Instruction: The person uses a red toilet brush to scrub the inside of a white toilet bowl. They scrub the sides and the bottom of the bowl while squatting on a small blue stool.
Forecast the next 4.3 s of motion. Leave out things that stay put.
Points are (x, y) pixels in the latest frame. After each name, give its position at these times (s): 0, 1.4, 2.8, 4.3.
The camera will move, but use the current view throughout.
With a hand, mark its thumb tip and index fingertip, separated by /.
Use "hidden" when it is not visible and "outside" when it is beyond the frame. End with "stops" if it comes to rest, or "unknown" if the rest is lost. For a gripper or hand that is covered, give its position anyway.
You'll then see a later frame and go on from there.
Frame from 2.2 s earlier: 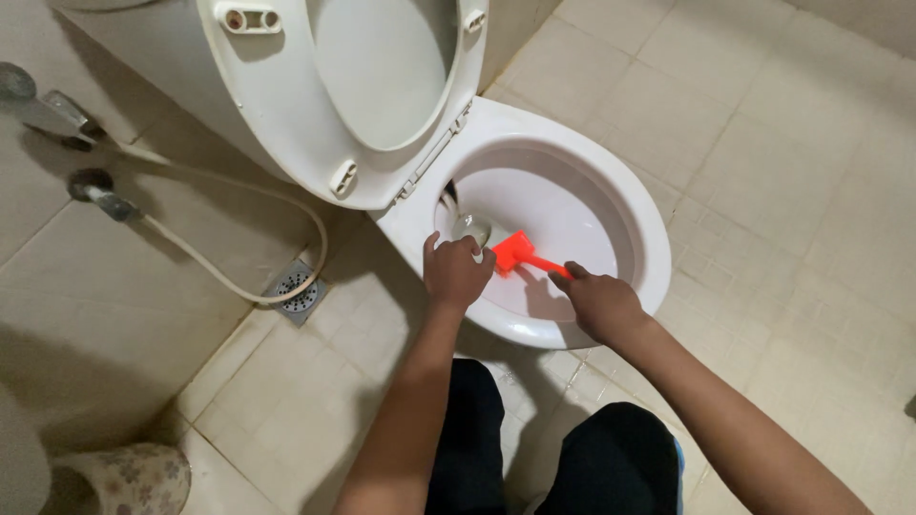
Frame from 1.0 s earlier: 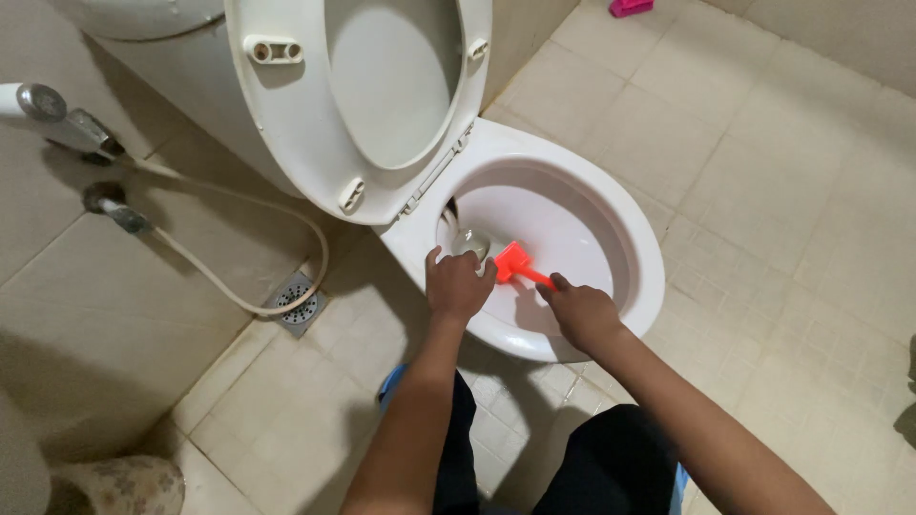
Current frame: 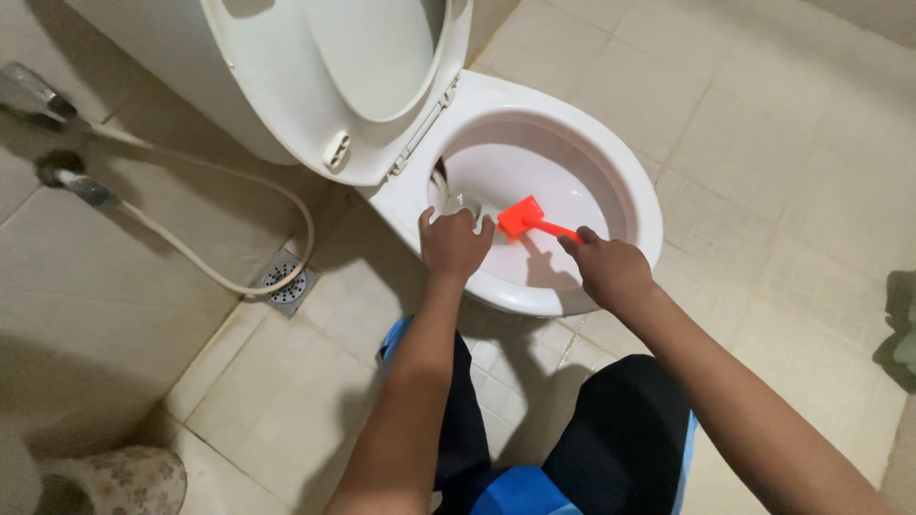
red toilet brush: (551, 229) (579, 252) (566, 208) (567, 231)
right hand: (594, 265)/(564, 236) (613, 310)/(608, 263) (609, 248)/(578, 210) (613, 274)/(585, 232)

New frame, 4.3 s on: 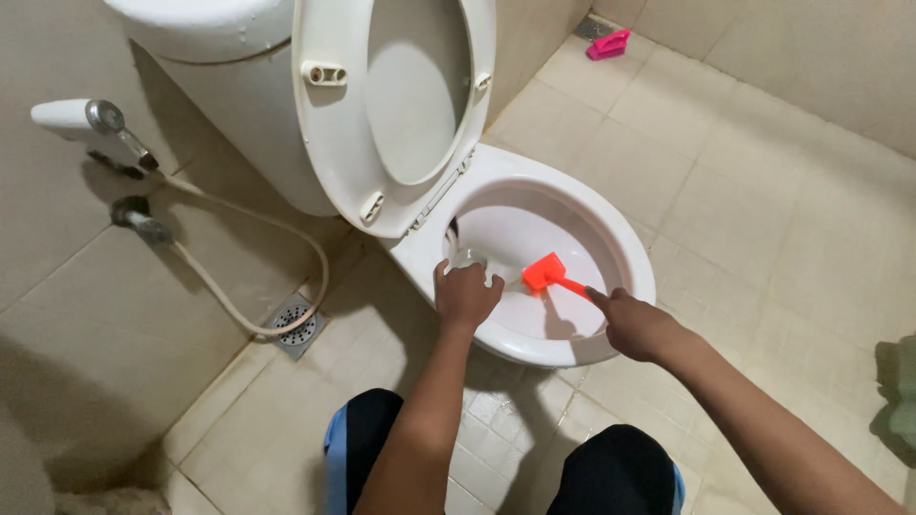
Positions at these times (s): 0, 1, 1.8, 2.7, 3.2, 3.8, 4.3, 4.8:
red toilet brush: (570, 285) (561, 321) (543, 300) (539, 293) (542, 295) (520, 267) stops
left hand: (495, 275)/(482, 282) (484, 272)/(481, 276) (466, 273)/(458, 245) (467, 275)/(464, 252) stops
right hand: (613, 326)/(586, 287) (649, 350)/(587, 317) (601, 328)/(554, 292) (586, 318)/(548, 287) (573, 322)/(545, 287) (547, 302)/(533, 266) (546, 294)/(536, 260) (549, 302)/(536, 271)

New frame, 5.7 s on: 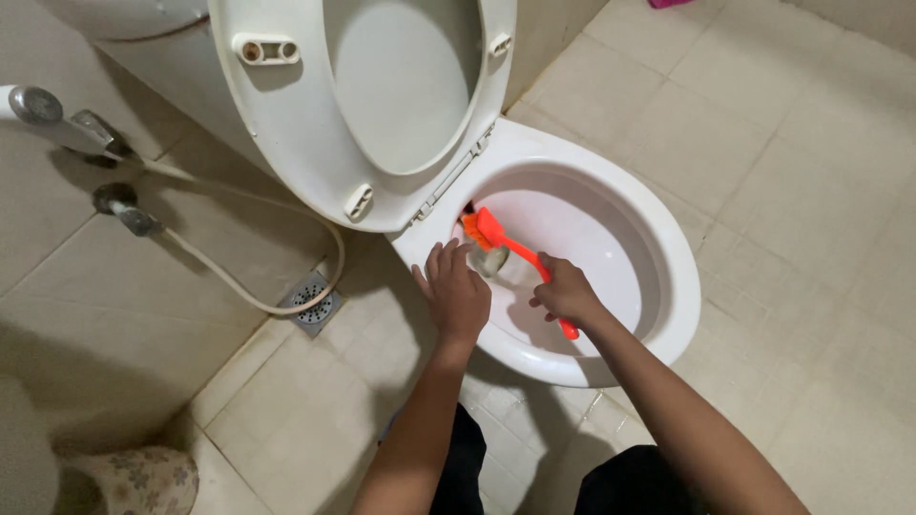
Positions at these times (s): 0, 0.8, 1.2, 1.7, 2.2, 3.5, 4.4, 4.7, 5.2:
red toilet brush: (525, 253) (525, 251) (518, 250) (515, 246) (514, 247) (563, 301) (544, 306) (588, 319) (581, 310)
left hand: (468, 272)/(467, 245) (465, 269)/(463, 245) (464, 271)/(464, 245) (465, 273)/(465, 249) (465, 273)/(464, 249) (462, 269)/(462, 247) (482, 278)/(489, 259) (491, 276)/(494, 260) (494, 272)/(491, 269)
right hand: (544, 289)/(542, 251) (538, 289)/(538, 247) (529, 300)/(530, 255) (533, 288)/(527, 247) (536, 289)/(526, 243) (604, 356)/(583, 309) (586, 358)/(565, 318) (651, 375)/(614, 324) (631, 374)/(603, 321)

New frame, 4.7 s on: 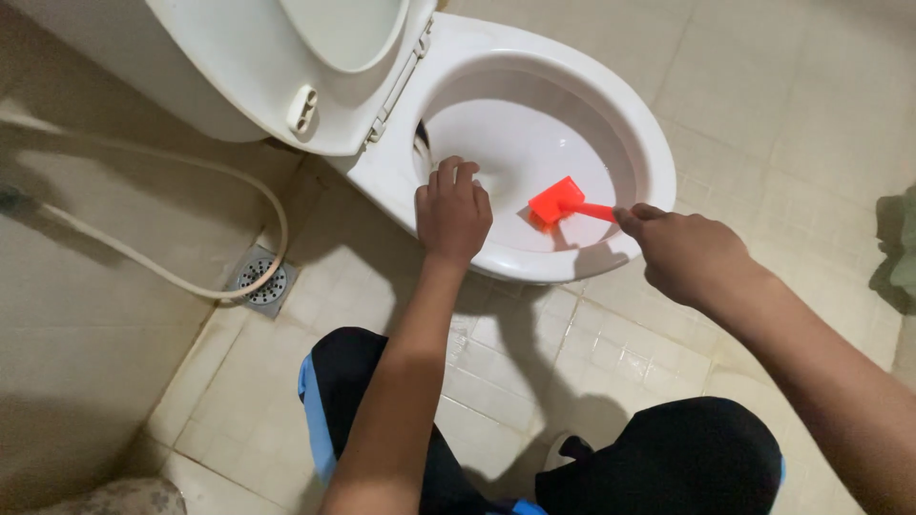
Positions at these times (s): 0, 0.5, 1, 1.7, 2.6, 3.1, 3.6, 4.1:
red toilet brush: (588, 210) (579, 203) (584, 204) (534, 177) (547, 166) (540, 133) (546, 158) (560, 159)
left hand: (476, 186)/(475, 168) (478, 182)/(473, 181) (480, 182)/(475, 187) (477, 182)/(471, 192) (478, 182)/(472, 193) (505, 207)/(490, 179) (508, 210)/(491, 187) (512, 209)/(499, 188)
right hand: (663, 251)/(616, 210) (642, 256)/(603, 210) (646, 261)/(609, 216) (578, 218)/(547, 190) (593, 232)/(574, 182) (588, 216)/(580, 168) (596, 237)/(582, 187) (607, 235)/(593, 187)

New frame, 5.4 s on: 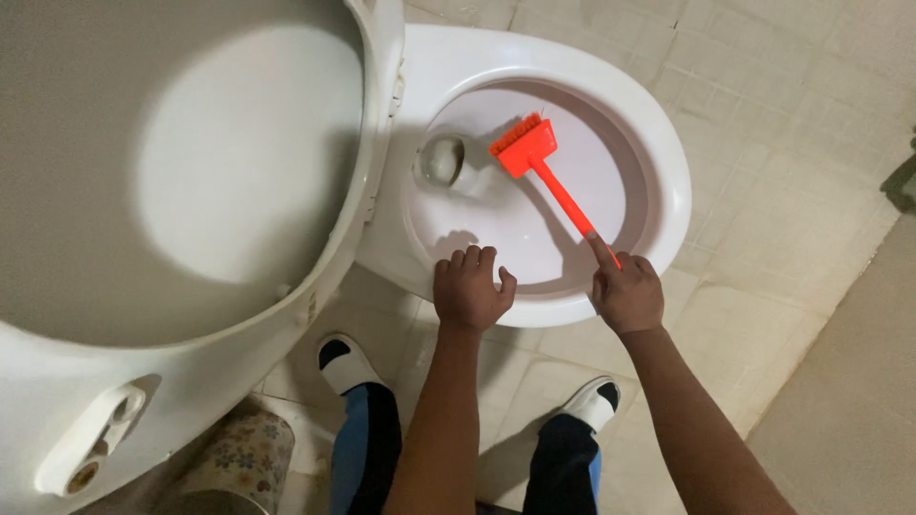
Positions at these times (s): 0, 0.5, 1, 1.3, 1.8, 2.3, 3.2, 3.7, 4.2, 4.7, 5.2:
red toilet brush: (554, 186) (551, 180) (553, 194) (539, 203) (572, 248) (611, 252) (553, 195) (552, 212) (552, 217) (606, 225) (579, 220)
right hand: (604, 273)/(592, 231) (606, 269)/(591, 227) (603, 277)/(590, 235) (603, 269)/(570, 221) (641, 317)/(603, 260) (659, 328)/(642, 272) (610, 271)/(570, 218) (579, 272)/(571, 231) (578, 270)/(597, 294) (632, 284)/(649, 310) (608, 272)/(626, 304)

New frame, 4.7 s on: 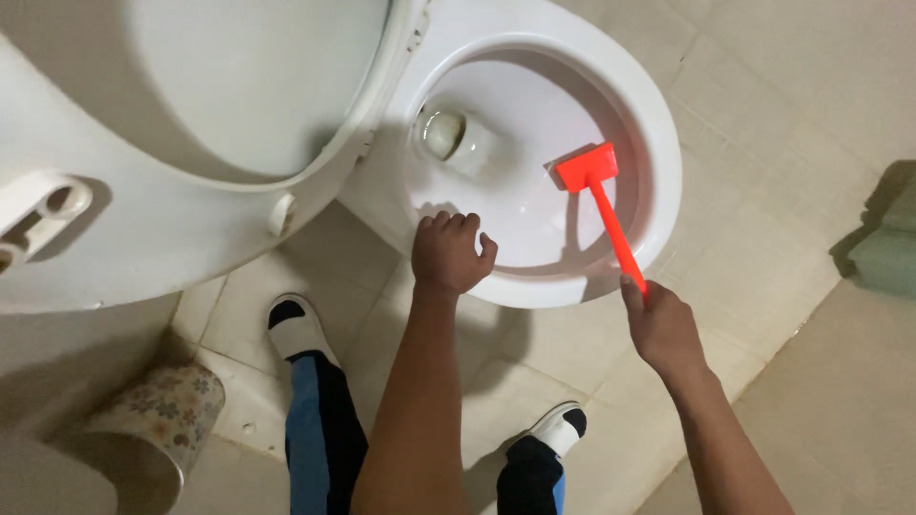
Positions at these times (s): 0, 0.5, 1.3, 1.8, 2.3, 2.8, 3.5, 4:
red toilet brush: (607, 213) (583, 201) (572, 210) (524, 199) (512, 176) (498, 171) (500, 182) (508, 171)
right hand: (625, 275)/(635, 307) (605, 256)/(615, 295) (604, 262)/(620, 303) (541, 239)/(565, 270) (529, 203)/(555, 226) (512, 190)/(545, 222) (523, 200)/(551, 227) (530, 192)/(566, 233)

